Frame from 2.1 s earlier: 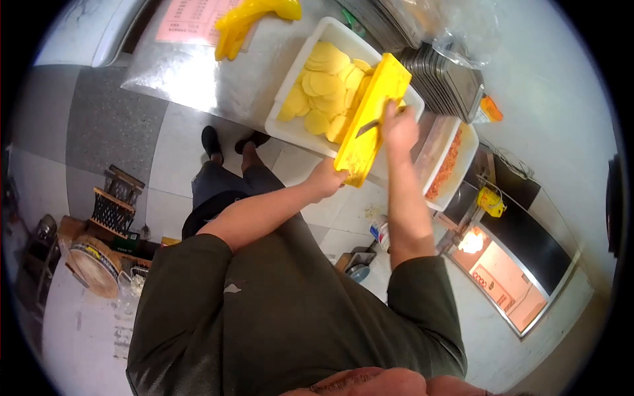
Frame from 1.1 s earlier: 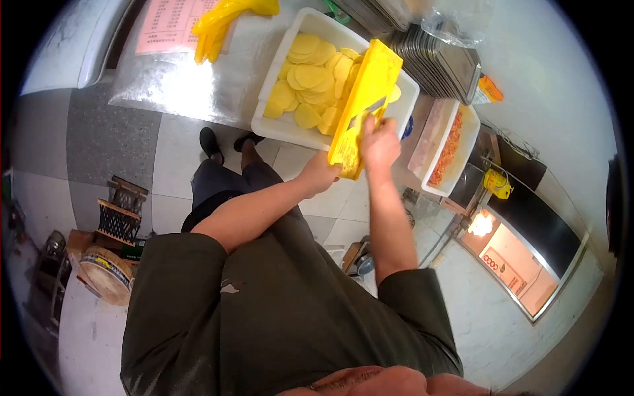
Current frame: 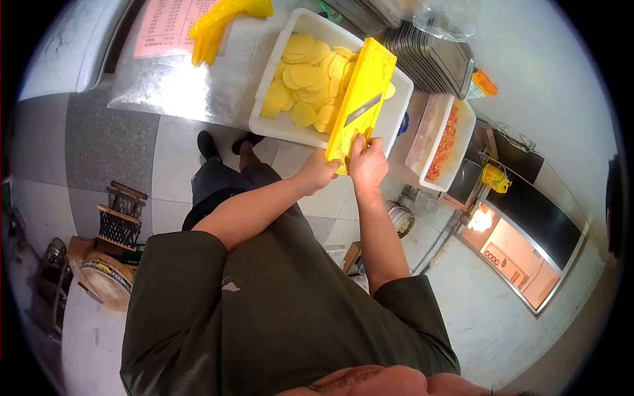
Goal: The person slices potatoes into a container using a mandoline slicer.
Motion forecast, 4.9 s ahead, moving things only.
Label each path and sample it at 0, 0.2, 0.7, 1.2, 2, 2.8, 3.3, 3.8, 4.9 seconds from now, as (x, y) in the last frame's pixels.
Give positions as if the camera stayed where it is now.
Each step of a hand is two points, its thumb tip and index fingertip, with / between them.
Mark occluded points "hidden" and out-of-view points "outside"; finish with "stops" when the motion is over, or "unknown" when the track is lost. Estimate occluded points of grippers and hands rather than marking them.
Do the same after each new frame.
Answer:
peeled potato piece: hidden hidden hidden (372, 150) (366, 136) (371, 150) (359, 135) (356, 140) (351, 138)
right hand: (358, 137)/(369, 144) (360, 132)/(371, 140) (370, 105)/(380, 114) (369, 151)/(378, 136) (360, 145)/(372, 123) (384, 142)/(370, 144) (352, 132)/(372, 136) (368, 131)/(375, 138) (356, 137)/(365, 143)

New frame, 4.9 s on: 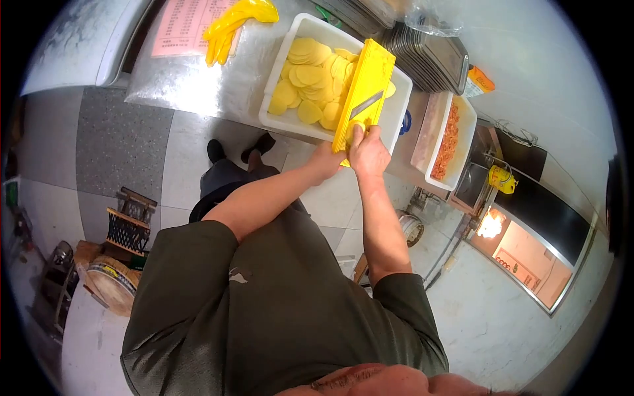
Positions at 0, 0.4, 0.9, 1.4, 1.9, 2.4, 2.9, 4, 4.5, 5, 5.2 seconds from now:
peeled potato piece: (355, 130) (353, 130) hidden hidden hidden hidden hidden (352, 136) (351, 141) stops
right hand: (359, 128)/(368, 135) (358, 127)/(367, 134) (360, 125)/(366, 134) (363, 122)/(369, 131) (363, 124)/(368, 132) (371, 94)/(376, 102) (364, 129)/(369, 137) (360, 131)/(364, 139) (368, 122)/(380, 118) (359, 129)/(374, 127) (360, 128)/(374, 127)

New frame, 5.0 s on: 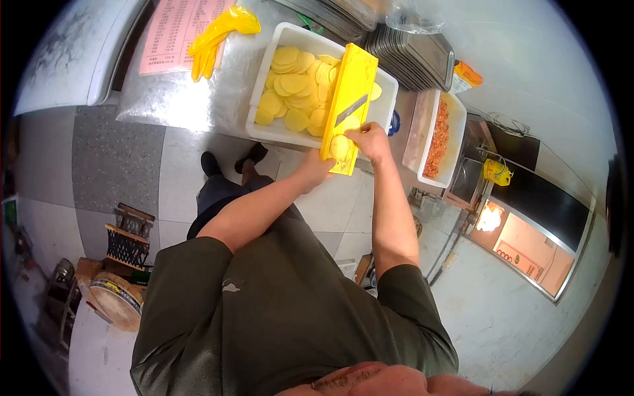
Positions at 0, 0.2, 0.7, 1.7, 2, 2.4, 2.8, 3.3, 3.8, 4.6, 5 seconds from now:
round potato slice: (352, 124) (353, 124) (351, 124) (350, 124) (352, 129) (364, 131) (385, 129) (389, 131) hidden hidden hidden
right hand: (346, 134)/(361, 130) (347, 133)/(362, 131) (348, 134)/(362, 125) (346, 135)/(362, 121) (345, 139)/(364, 129) (364, 127)/(362, 122) (384, 131)/(384, 123) (390, 135)/(388, 127) (365, 141)/(375, 133) (351, 131)/(357, 139) (351, 132)/(358, 139)

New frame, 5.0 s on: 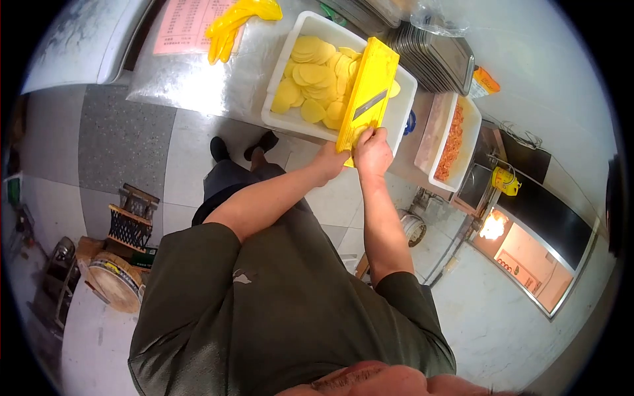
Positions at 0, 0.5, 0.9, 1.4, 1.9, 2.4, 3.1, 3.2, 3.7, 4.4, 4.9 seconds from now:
right hand: (369, 128)/(374, 135) (368, 129)/(372, 137) (368, 129)/(371, 137) (373, 109)/(377, 118) (373, 110)/(378, 118) (366, 131)/(370, 140) (371, 123)/(374, 131) (371, 130)/(373, 140) (366, 129)/(371, 139) (384, 60)/(389, 66) (362, 135)/(366, 143)

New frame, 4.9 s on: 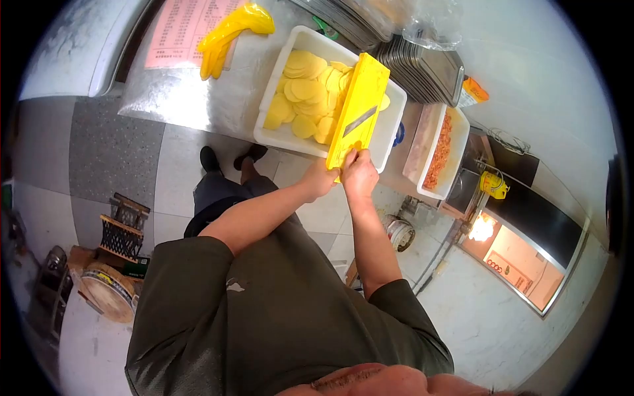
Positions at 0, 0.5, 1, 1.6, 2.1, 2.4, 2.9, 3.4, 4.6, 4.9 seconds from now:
yellow mandoline slicer: (359, 116) (367, 118) (372, 110) (321, 84) (339, 107) (343, 110) (348, 113) stops
peeled potato piece: (356, 148) (369, 150) (360, 155) (317, 128) (331, 146) (337, 152) (339, 152) (343, 145) (345, 140) (346, 139)
left hand: (339, 171)/(337, 164) (356, 178)/(358, 168) (347, 175)/(346, 159) (311, 150)/(313, 138) (324, 164)/(324, 154) (328, 167)/(327, 161) stops
right hand: (352, 151)/(356, 159) (368, 151)/(371, 159) (399, 135)/(399, 138) (351, 136)/(356, 116) (368, 149)/(372, 143) (340, 159)/(354, 148) (341, 151)/(347, 151) (340, 142)/(347, 150) (345, 139)/(350, 147) (344, 138)/(350, 146)

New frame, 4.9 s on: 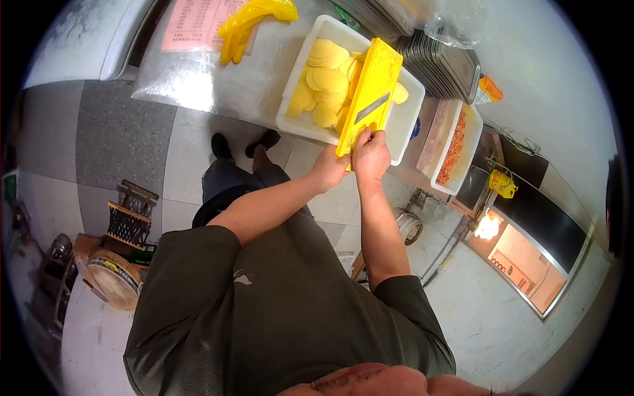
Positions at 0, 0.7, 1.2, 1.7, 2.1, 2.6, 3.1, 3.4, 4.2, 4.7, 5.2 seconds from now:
right hand: (366, 129)/(371, 137) (367, 130)/(371, 140) (361, 131)/(369, 140) (365, 129)/(370, 140) (365, 128)/(370, 139) (364, 125)/(370, 136) (384, 59)/(389, 65) (367, 114)/(374, 123) (363, 139)/(367, 135) (361, 137)/(366, 141) (361, 129)/(368, 138)

